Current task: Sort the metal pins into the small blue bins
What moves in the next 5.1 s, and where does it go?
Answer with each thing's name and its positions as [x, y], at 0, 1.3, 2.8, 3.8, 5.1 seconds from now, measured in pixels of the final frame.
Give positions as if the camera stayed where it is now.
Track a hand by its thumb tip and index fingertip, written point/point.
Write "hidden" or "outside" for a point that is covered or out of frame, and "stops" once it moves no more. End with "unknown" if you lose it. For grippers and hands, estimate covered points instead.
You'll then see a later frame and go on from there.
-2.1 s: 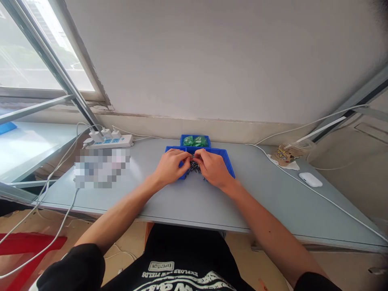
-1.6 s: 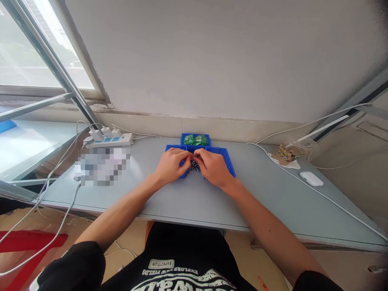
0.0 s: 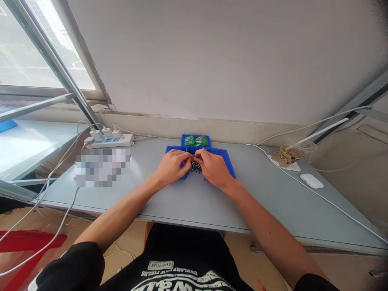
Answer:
left hand: [190, 159]/[193, 162] [191, 161]/[192, 166] [178, 151]/[181, 148] [191, 159]/[197, 157] [192, 162]/[192, 162]
right hand: [195, 157]/[195, 158] [196, 158]/[198, 165] [195, 169]/[193, 171] [197, 176]/[192, 177] [194, 158]/[191, 159]

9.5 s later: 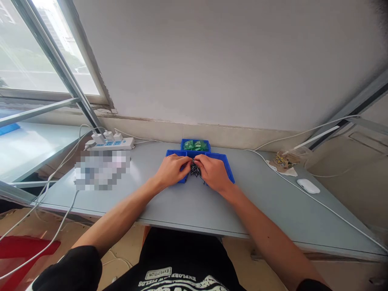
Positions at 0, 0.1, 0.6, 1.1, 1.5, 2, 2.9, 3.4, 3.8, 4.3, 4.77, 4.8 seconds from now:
small bunch of metal pins: [193, 161] [193, 161] [193, 160] [193, 160] [194, 161] [193, 161] [193, 161] [193, 161] [179, 148] hidden hidden hidden
left hand: [190, 163]/[192, 165] [190, 163]/[192, 164] [189, 163]/[192, 164] [189, 163]/[192, 164] [189, 163]/[191, 163] [189, 164]/[192, 164] [190, 163]/[193, 163] [190, 164]/[193, 164] [178, 148]/[180, 150] [173, 158]/[177, 152] [178, 157]/[183, 155] [178, 157]/[183, 155]
right hand: [196, 161]/[194, 163] [195, 161]/[194, 163] [195, 161]/[194, 159] [196, 161]/[193, 162] [197, 161]/[195, 162] [195, 161]/[194, 163] [195, 161]/[193, 162] [194, 162]/[192, 162] [195, 161]/[192, 160] [197, 170]/[194, 171] stops

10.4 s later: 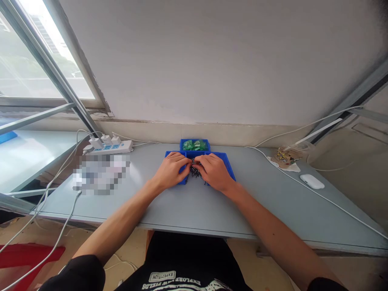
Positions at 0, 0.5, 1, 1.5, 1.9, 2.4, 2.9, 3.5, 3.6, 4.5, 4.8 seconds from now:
left hand: [190, 164]/[193, 166] [190, 164]/[193, 166] [190, 164]/[192, 165] [190, 164]/[193, 166] [190, 164]/[192, 165] [190, 164]/[193, 166] [185, 159]/[187, 162] [178, 152]/[179, 152] [181, 154]/[183, 154] [191, 166]/[191, 168] [192, 164]/[191, 165]
right hand: [194, 164]/[193, 164] [194, 164]/[195, 166] [193, 164]/[193, 162] [194, 164]/[195, 165] [193, 165]/[194, 163] [194, 164]/[194, 165] [193, 169]/[194, 169] [201, 178]/[198, 181] [201, 178]/[197, 180] [195, 164]/[190, 164] [196, 164]/[191, 164]

